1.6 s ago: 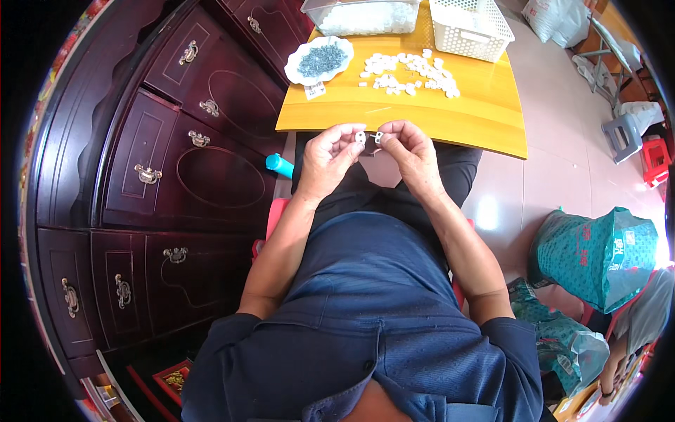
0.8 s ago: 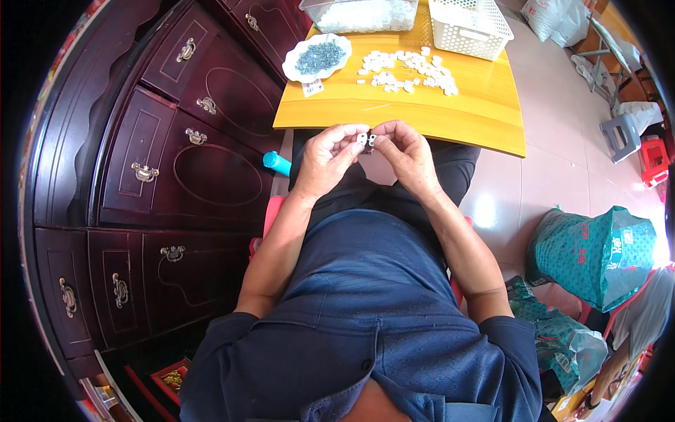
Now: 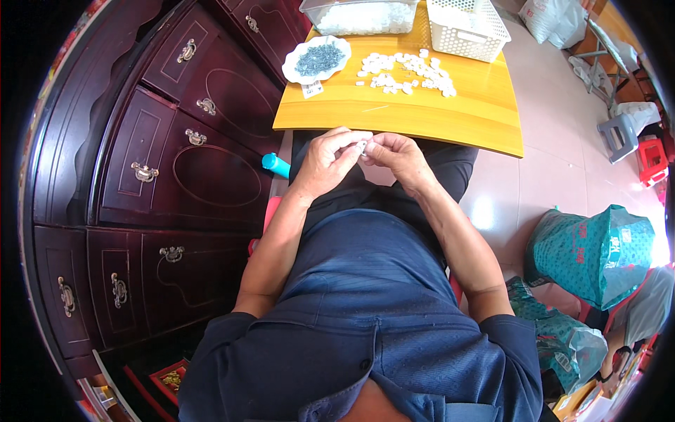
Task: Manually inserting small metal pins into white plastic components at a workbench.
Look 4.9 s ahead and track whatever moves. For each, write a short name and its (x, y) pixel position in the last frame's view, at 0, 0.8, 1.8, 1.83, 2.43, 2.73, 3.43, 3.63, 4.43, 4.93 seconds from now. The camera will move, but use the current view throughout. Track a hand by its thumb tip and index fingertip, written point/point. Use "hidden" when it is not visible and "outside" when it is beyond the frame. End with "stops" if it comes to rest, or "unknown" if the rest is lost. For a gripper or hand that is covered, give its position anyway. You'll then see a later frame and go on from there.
left hand: (360, 147)/(366, 139) (361, 146)/(366, 138) (368, 155)/(367, 136) (368, 155)/(367, 136) (368, 154)/(368, 132) (368, 154)/(367, 134) (364, 153)/(366, 137) (366, 151)/(368, 135) (372, 108)/(376, 107) (423, 55)/(423, 63)
right hand: (368, 146)/(364, 148) (369, 145)/(365, 147) (370, 142)/(365, 150) (370, 142)/(365, 150) (371, 140)/(364, 147) (370, 140)/(363, 147) (369, 143)/(364, 148) (371, 142)/(366, 148) (401, 124)/(393, 132) (584, 58)/(596, 61)

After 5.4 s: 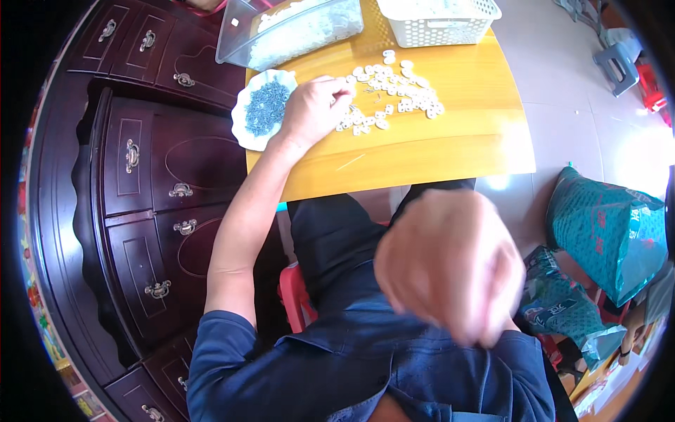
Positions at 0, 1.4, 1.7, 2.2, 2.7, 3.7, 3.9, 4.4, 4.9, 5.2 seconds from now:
left hand: (350, 97)/(352, 92) (354, 108)/(347, 104) (346, 120)/(341, 120) (347, 181)/(341, 181) (344, 179)/(344, 175) (352, 176)/(352, 181) (352, 174)/(351, 178) (353, 169)/(352, 171) (348, 169)/(347, 173) (348, 169)/(346, 171)
right hand: (501, 345)/(468, 342) (338, 250)/(347, 249) (336, 205)/(340, 212) (359, 172)/(348, 186) (359, 170)/(354, 182) (360, 171)/(360, 175) (362, 168)/(360, 174) (361, 164)/(359, 170) (358, 162)/(351, 168) (359, 161)/(352, 167)

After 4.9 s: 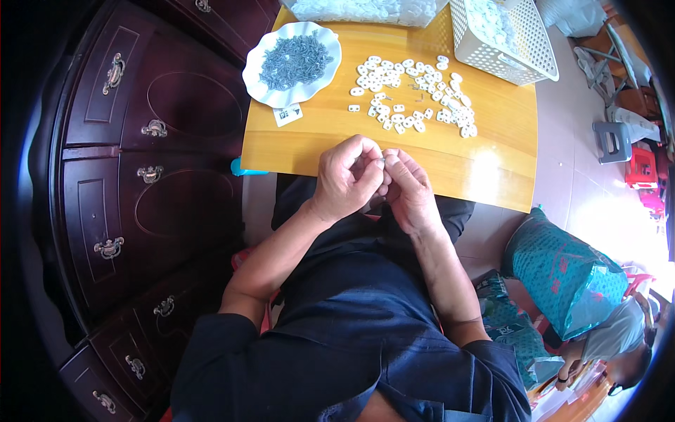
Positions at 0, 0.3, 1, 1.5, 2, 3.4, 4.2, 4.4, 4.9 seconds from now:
small metal pin: (383, 158) (383, 159) (380, 162) (383, 167) (383, 167) (386, 173) (386, 168) (391, 162) (392, 162)
right hand: (392, 156)/(382, 159) (392, 155)/(382, 159) (387, 162)/(380, 165) (389, 167)/(383, 171) (391, 167)/(384, 170) (391, 177)/(389, 178) (393, 166)/(390, 174) (403, 158)/(394, 167) (422, 143)/(422, 144)

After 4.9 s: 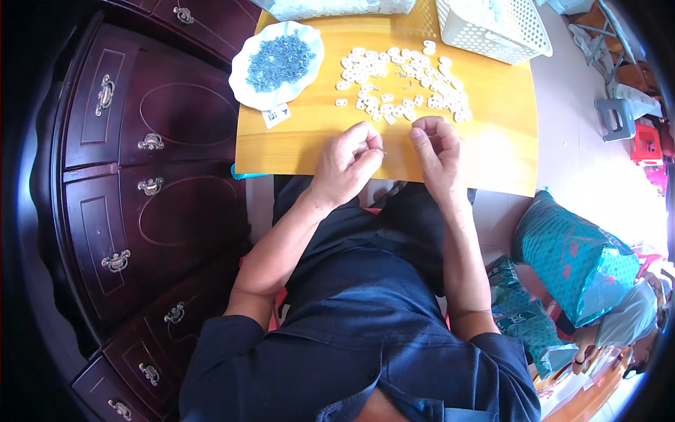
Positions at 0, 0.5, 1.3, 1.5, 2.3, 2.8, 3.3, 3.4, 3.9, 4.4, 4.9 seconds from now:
small metal pin: (384, 154) (381, 147) (372, 143) hidden hidden hidden hidden hidden (405, 149) stops
white plastic two-hole piece: hidden hidden hidden hidden hidden hidden (412, 132) (417, 142) (412, 154) (406, 157) (406, 158)
left hand: (377, 151)/(375, 153) (373, 153)/(378, 149) (363, 143)/(366, 144) (362, 124)/(365, 126) (392, 66)/(391, 69) (404, 62)/(406, 69) (379, 83)/(381, 89) (386, 108)/(386, 114) (403, 147)/(401, 148) stops
right hand: (414, 132)/(414, 133) (388, 149)/(383, 159) (389, 122)/(394, 119) (389, 122)/(397, 122) (388, 125)/(397, 125) (388, 125)/(396, 126) (414, 137)/(417, 135) (417, 146)/(418, 143) (418, 157)/(414, 145) (412, 157)/(417, 154) (412, 160)/(419, 160)

